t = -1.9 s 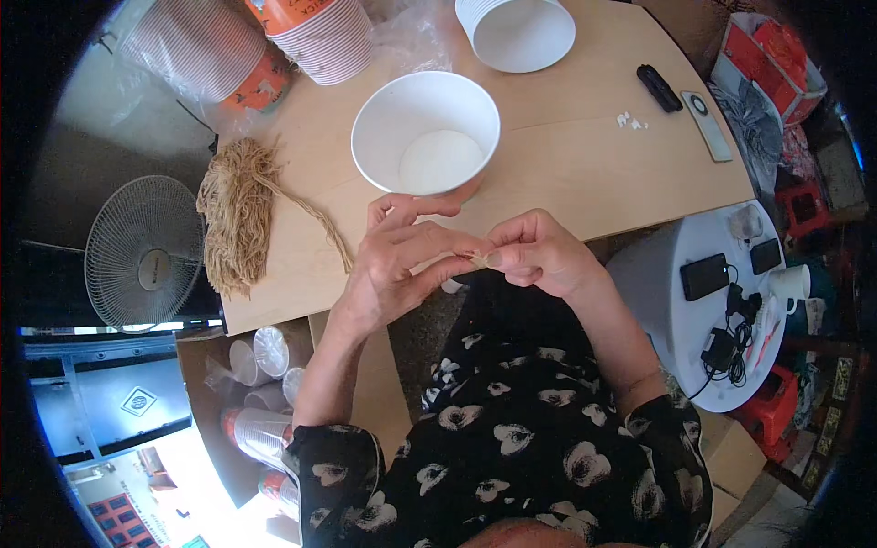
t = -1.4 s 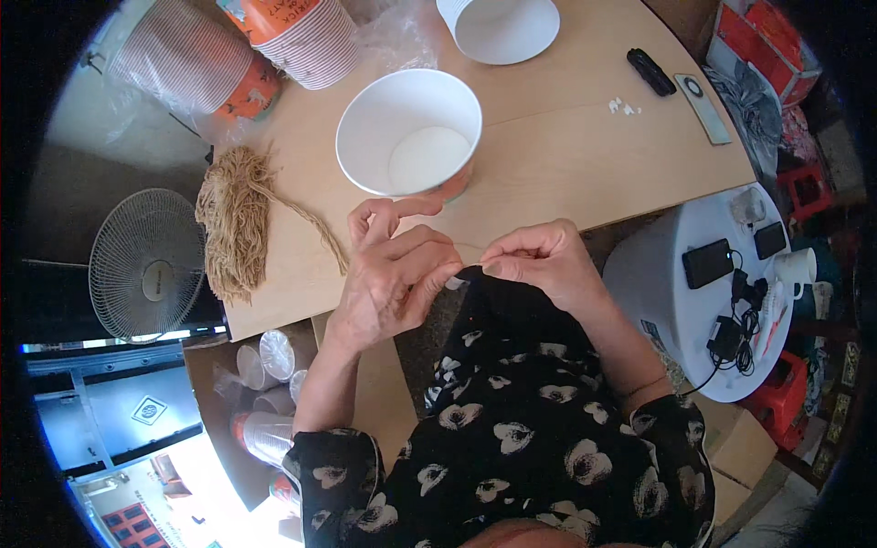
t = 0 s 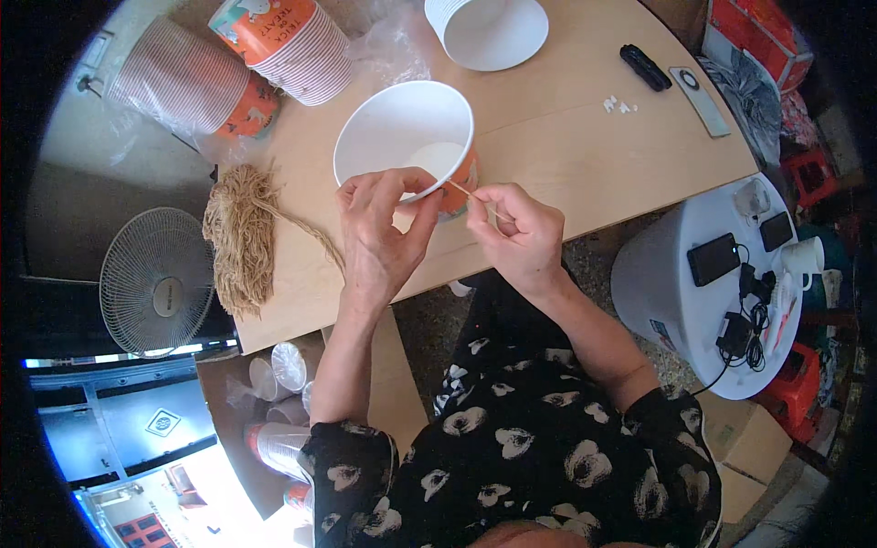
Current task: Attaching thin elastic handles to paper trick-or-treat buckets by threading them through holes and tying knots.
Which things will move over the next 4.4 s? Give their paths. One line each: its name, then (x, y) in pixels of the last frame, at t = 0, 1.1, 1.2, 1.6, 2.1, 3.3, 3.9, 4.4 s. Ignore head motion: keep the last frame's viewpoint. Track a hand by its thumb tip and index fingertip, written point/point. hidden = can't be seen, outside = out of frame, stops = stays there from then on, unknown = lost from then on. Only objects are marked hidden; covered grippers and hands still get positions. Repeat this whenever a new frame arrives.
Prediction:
orange paper trick-or-treat bucket: (408, 148) (353, 139) stops
thin tan handle string: (463, 190) (466, 194) (469, 191) (472, 194) (456, 166) (456, 126) (490, 133) (488, 136)
left hand: (432, 197)/(425, 185) (445, 185)/(447, 179) (445, 178)/(447, 174) (446, 192)/(456, 181) (448, 181)/(448, 165) (430, 128)/(433, 132) (472, 133)/(475, 143) (468, 136)/(473, 144)
right hand: (468, 207)/(479, 201) (480, 203)/(484, 196) (485, 198)/(489, 194) (486, 195)/(489, 191) (472, 181)/(477, 172) (473, 136)/(471, 127) (512, 134)/(474, 100) (500, 129)/(490, 111)

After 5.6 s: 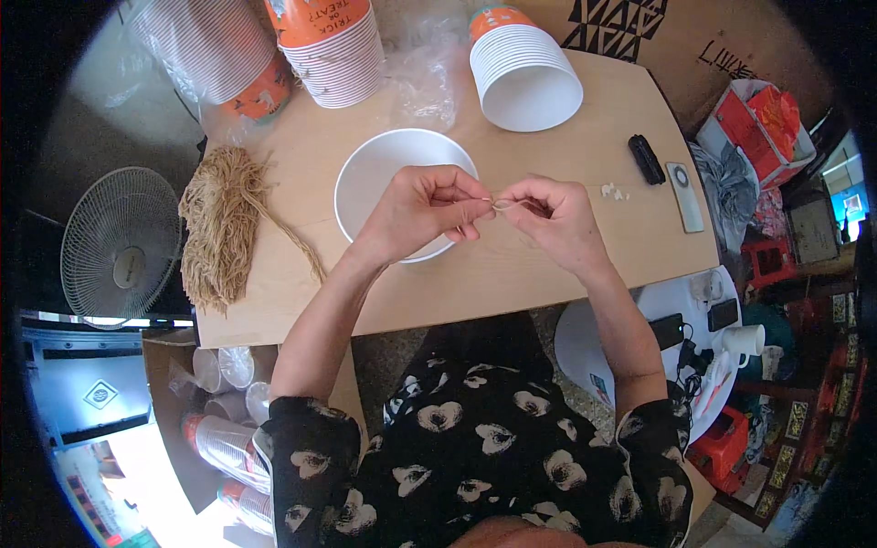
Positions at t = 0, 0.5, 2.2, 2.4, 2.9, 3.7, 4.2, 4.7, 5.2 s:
thin tan handle string: (500, 204) (497, 203) (483, 212) (485, 212) (487, 208) (487, 209) (483, 208) (492, 211) (503, 206)
right hand: (503, 209)/(501, 207) (498, 210)/(498, 215) (487, 211)/(483, 208) (491, 210)/(488, 209) (498, 207)/(489, 203) (493, 206)/(490, 204) (492, 207)/(488, 209) (504, 202)/(501, 204) (512, 203)/(510, 201)

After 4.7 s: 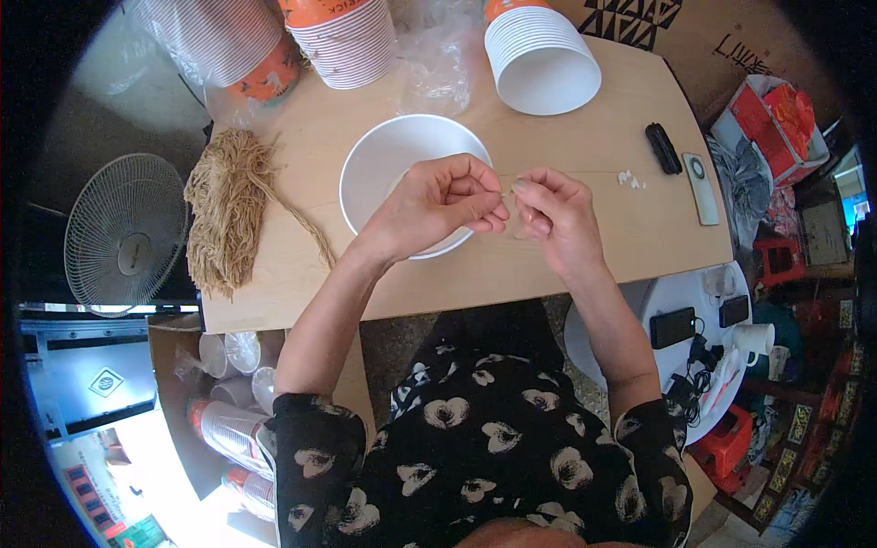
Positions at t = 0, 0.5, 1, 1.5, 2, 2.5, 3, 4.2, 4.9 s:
orange paper trick-or-treat bucket: (414, 182) (414, 182) (414, 182) (414, 182) (447, 177) (405, 169) (384, 162) (384, 162) (422, 172)
thin tan handle string: (508, 193) (520, 188) (528, 234) (503, 277) (504, 243) (446, 283) (454, 263) (401, 243) (377, 233)
left hand: (496, 197)/(499, 192) (501, 204)/(511, 194) (475, 237)/(480, 230) (370, 214)/(395, 200) (377, 169)/(373, 119) (395, 107)/(422, 95) (485, 275)/(489, 219) (460, 296)/(462, 288) (398, 268)/(390, 264)
right hand: (521, 184)/(517, 187) (529, 186)/(527, 184) (573, 245)/(570, 241) (596, 336)/(599, 335) (556, 217)/(557, 193) (549, 341)/(543, 342) (475, 274)/(465, 278) (479, 282)/(487, 292) (430, 224)/(432, 213)

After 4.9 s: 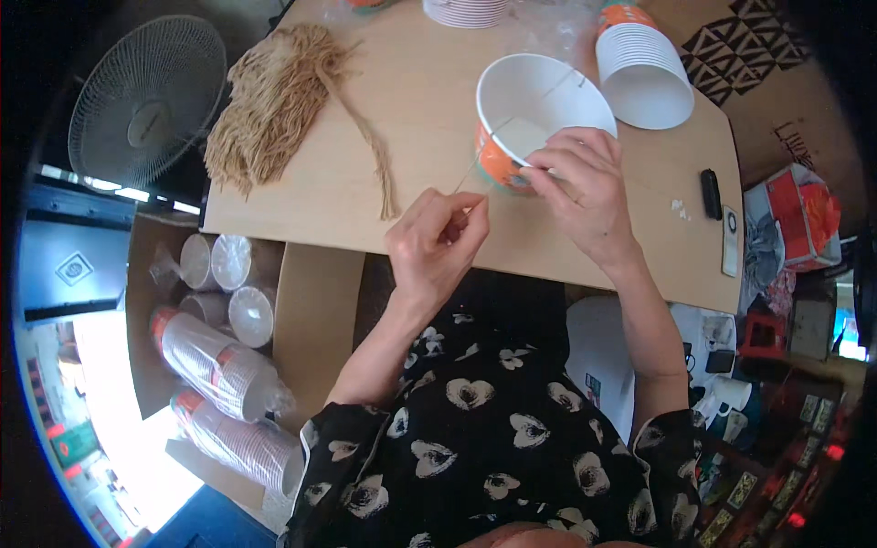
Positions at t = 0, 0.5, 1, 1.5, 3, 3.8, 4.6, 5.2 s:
orange paper trick-or-treat bucket: (540, 123) (534, 119) (534, 116) (538, 112) (577, 106) stops
thin tan handle string: (473, 164) (514, 122) (515, 124) (513, 124) (540, 142) (523, 131) (557, 114) (556, 129)
left hand: (481, 208)/(476, 201) (503, 183)/(496, 177) (506, 176)/(501, 169) (510, 170)/(505, 162) (529, 163)/(531, 145) (508, 115)/(517, 95) (533, 132)/(536, 124) (530, 151)/(537, 131)
right hand: (532, 175)/(538, 165) (541, 175)/(545, 165) (544, 176)/(546, 165) (536, 156)/(526, 146) (555, 143)/(550, 136) (534, 153)/(537, 143) (598, 105)/(576, 117) (574, 135)/(571, 139)

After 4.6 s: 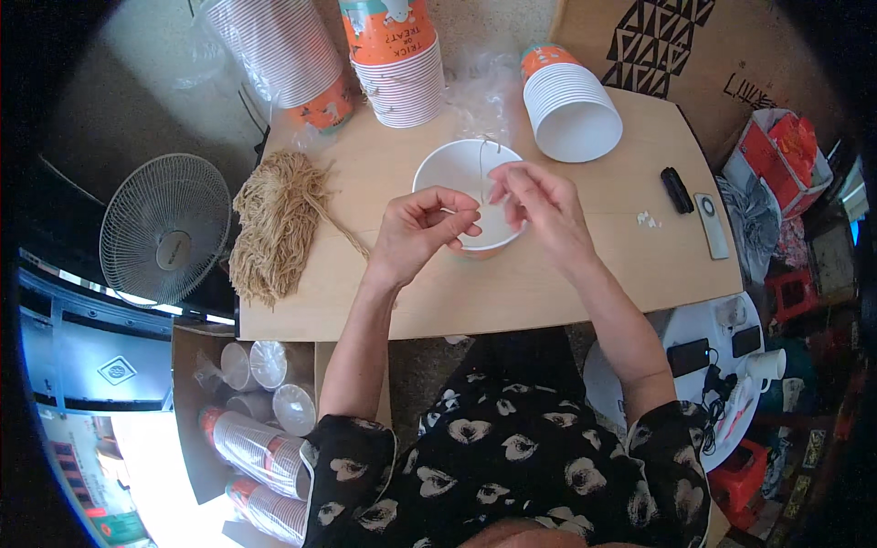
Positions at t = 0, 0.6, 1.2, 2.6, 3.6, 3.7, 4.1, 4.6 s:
thin tan handle string: (482, 195) (484, 208) (475, 213) (469, 218) (468, 210) (474, 213) stops
left hand: (469, 216)/(472, 207) (469, 233)/(472, 213) (465, 228)/(462, 208) (461, 231)/(460, 218) (454, 235)/(457, 228) (455, 231)/(457, 228) (459, 237)/(460, 231) (467, 247)/(467, 234)
right hand: (510, 175)/(499, 190) (495, 210)/(497, 212) (479, 208)/(475, 214) (470, 209)/(475, 219) (483, 245)/(484, 229) (476, 248)/(480, 236) (474, 242)/(477, 238) (478, 235)/(478, 235)

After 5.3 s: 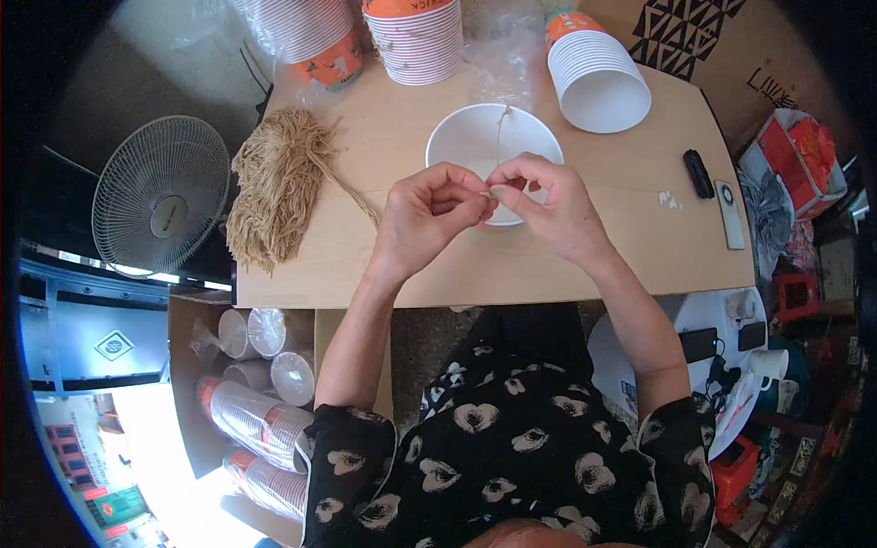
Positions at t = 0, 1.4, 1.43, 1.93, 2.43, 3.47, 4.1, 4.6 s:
orange paper trick-or-treat bucket: (493, 162) (493, 162) (493, 162) (493, 162) (493, 162) (480, 182) (424, 149) outside
thin tan handle string: (497, 153) (504, 190) (505, 190) (513, 187) (517, 198) (543, 220) (543, 220) hidden
left hand: (481, 199)/(483, 192) (481, 212)/(490, 170) (481, 212)/(490, 170) (484, 210)/(497, 164) (502, 211)/(500, 201) (493, 198)/(511, 165) (349, 179)/(379, 144) outside
right hand: (500, 190)/(496, 183) (511, 195)/(512, 191) (511, 194)/(512, 191) (522, 183)/(525, 185) (532, 195)/(534, 184) (555, 188)/(551, 162) (544, 126)/(541, 117) outside

